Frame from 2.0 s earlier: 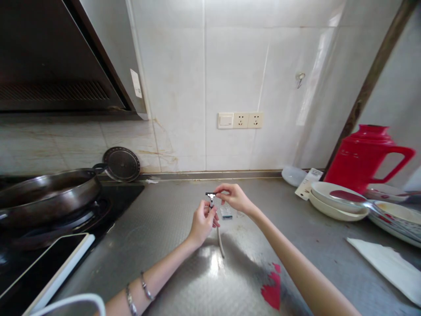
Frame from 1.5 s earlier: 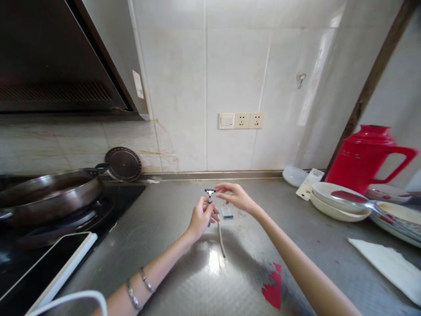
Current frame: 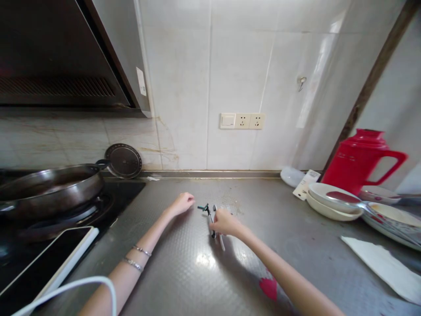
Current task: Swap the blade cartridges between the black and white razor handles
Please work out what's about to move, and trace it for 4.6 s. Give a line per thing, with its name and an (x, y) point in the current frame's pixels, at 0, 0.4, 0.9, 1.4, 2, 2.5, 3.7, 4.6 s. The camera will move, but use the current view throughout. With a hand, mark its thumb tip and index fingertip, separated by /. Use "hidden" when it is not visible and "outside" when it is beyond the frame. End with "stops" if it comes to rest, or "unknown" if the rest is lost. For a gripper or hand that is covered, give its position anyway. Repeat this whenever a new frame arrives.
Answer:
green and black blade cartridge: (201, 208) (201, 208) (202, 208) (206, 201) (219, 202) (228, 211) stops
left hand: (195, 202)/(196, 202) (199, 208)/(201, 207) (200, 207)/(201, 208) (204, 203)/(205, 204) (218, 204)/(219, 200) (212, 203)/(214, 200) (209, 205)/(209, 207) (211, 230)/(208, 233)
right hand: (214, 227)/(217, 234) (212, 229)/(212, 234) (212, 224)/(213, 229) (222, 200)/(219, 200) (226, 204)/(225, 204) (235, 210)/(233, 211) (235, 207)/(233, 208) (230, 214)/(230, 220)

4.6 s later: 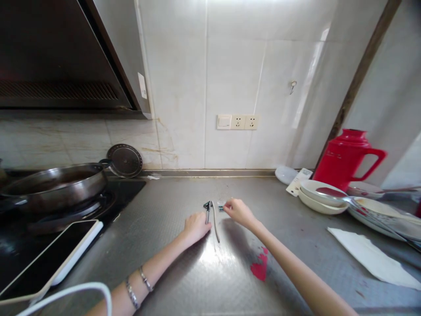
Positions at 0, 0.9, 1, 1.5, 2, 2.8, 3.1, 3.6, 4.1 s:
black and silver razor handle: (208, 215) (260, 211) (268, 213) stops
long curved white handle: (215, 222) (218, 221) (218, 220) (217, 219) (235, 222) (283, 216) (283, 220) (278, 218) (279, 220)
clear plastic cartridge case: (222, 207) (222, 207) (222, 207) (222, 207) (222, 207) (222, 207) (223, 204) (222, 204) (232, 204)
green and black blade cartridge: (221, 207) (221, 207) (221, 207) (221, 207) (221, 207) (221, 207) (224, 206) (223, 205) (233, 206)
green and black blade cartridge: (207, 205) (254, 198) (260, 201) stops
left hand: (208, 223)/(205, 226) (223, 224)/(217, 225) (221, 223)/(215, 226) (216, 222)/(214, 224) (233, 227)/(230, 231) (249, 217)/(245, 209) (221, 211)/(221, 197) (220, 210)/(220, 197) (231, 212)/(232, 196)
right hand: (225, 207)/(225, 213) (258, 207)/(262, 215) (264, 210)/(268, 216) (263, 212)/(266, 214) (242, 203)/(249, 216) (279, 208)/(284, 215) (281, 214)/(286, 219) (274, 213)/(280, 218) (267, 212)/(262, 203)

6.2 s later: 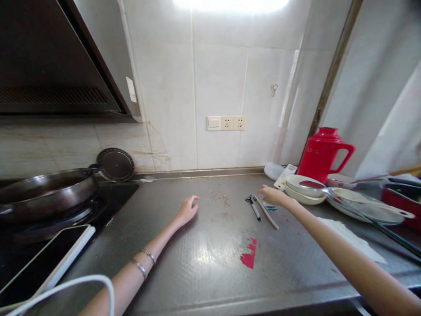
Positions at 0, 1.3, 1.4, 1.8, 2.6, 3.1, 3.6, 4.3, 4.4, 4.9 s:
black and silver razor handle: (255, 210) (255, 210) (255, 210) (255, 210) (255, 210) (254, 208) (246, 201) (212, 206) (212, 205) (195, 208)
green and black blade cartridge: (249, 198) (249, 198) (249, 198) (249, 198) (249, 198) (248, 199) (241, 189) (208, 193) (208, 193) (193, 195)
left hand: (195, 205)/(199, 200) (171, 209)/(174, 203) (171, 209)/(174, 203) (171, 209)/(174, 203) (171, 209)/(174, 203) (171, 209)/(174, 203) (176, 202)/(179, 204) (217, 202)/(211, 213) (216, 203)/(210, 213) (195, 203)/(195, 207)
right hand: (265, 200)/(257, 194) (232, 205)/(229, 204) (232, 205)/(229, 203) (233, 205)/(228, 201) (253, 206)/(256, 206) (255, 214)/(259, 215) (247, 206)/(252, 212) (214, 213)/(217, 213) (213, 213)/(216, 211) (246, 207)/(249, 212)

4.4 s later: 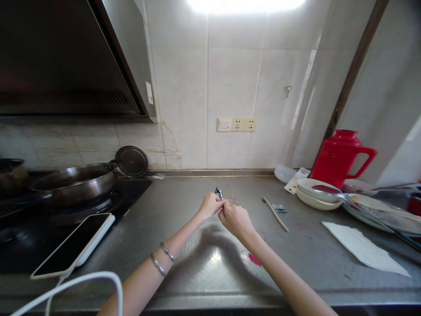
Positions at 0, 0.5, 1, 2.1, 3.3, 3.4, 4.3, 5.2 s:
black and silver razor handle: (222, 202) (205, 205) (202, 205) (202, 203) (206, 203) (206, 203) (206, 206) (206, 206)
long curved white handle: (276, 214) (276, 214) (276, 214) (245, 203) (219, 203) stops
clear plastic cartridge case: (280, 208) (280, 208) (280, 208) (280, 208) (280, 208) (280, 208) hidden (231, 203)
green and black blade cartridge: (280, 209) (280, 209) (280, 209) (280, 209) (280, 209) (280, 209) hidden (232, 204)
green and black blade cartridge: (218, 190) (203, 192) (202, 194) (201, 194) (204, 195) stops
left hand: (226, 200)/(219, 210) (205, 200)/(204, 203) (204, 202)/(202, 204) (204, 207)/(200, 209) (207, 207)/(205, 209) (208, 207)/(205, 209) (205, 197)/(202, 202) (231, 212)/(228, 200)
right hand: (223, 209)/(225, 208) (256, 206)/(258, 212) (281, 216)/(284, 221) (246, 211)/(249, 217) (226, 208)/(228, 207) (234, 206)/(233, 203) unknown

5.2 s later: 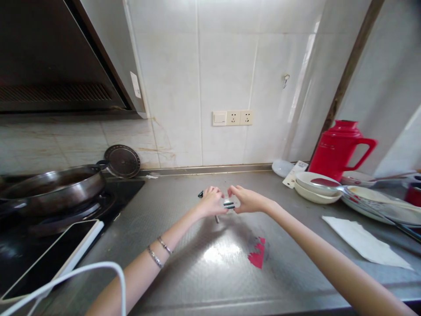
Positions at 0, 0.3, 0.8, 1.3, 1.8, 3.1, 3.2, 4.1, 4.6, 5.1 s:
black and silver razor handle: (202, 197) (202, 197) (202, 197) (202, 197) (202, 197) (202, 197) (202, 197) (201, 199) (205, 189) (215, 191)
green and black blade cartridge: (201, 194) (201, 194) (201, 194) (201, 194) (201, 194) (201, 194) (201, 194) (201, 194) (206, 181) (215, 183)
left hand: (228, 212)/(225, 199) (227, 206)/(224, 196) (225, 207)/(220, 199) (214, 200)/(213, 192) (185, 199)/(183, 195) (187, 201)/(186, 196) (187, 201)/(186, 196) (203, 208)/(201, 211) (207, 201)/(206, 205) (214, 202)/(211, 209)
right hand: (236, 210)/(229, 198) (240, 207)/(232, 189) (248, 208)/(241, 194) (244, 200)/(242, 192) (249, 198)/(247, 195) (249, 198)/(247, 195) (249, 198)/(247, 195) (249, 198)/(247, 195) (225, 188)/(220, 190) (218, 184)/(213, 190)

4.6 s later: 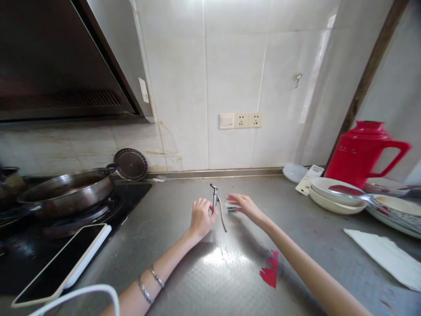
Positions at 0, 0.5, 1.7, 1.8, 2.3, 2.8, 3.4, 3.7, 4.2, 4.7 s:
black and silver razor handle: (214, 201) (225, 205) (224, 220) (224, 220) (227, 217) (231, 211) (230, 199) (226, 201) (215, 189) (213, 188)
green and black blade cartridge: (214, 186) (223, 189) (217, 204) (217, 204) (211, 202) (203, 208) (203, 207) (204, 207) hidden hidden
left hand: (215, 208)/(213, 213) (222, 210)/(219, 217) (215, 195)/(226, 197) (216, 195)/(226, 196) (207, 192)/(217, 194) (205, 188)/(210, 192) (226, 208)/(225, 201) (232, 208)/(232, 205) (220, 195)/(219, 195) (219, 193)/(218, 196)
right hand: (234, 195)/(228, 196) (227, 191)/(221, 197) (218, 203)/(217, 212) (218, 204)/(217, 213) (224, 199)/(220, 206) (228, 196)/(224, 202) (229, 194)/(230, 193) (227, 196)/(228, 194) (223, 212)/(222, 205) (223, 216)/(221, 212)

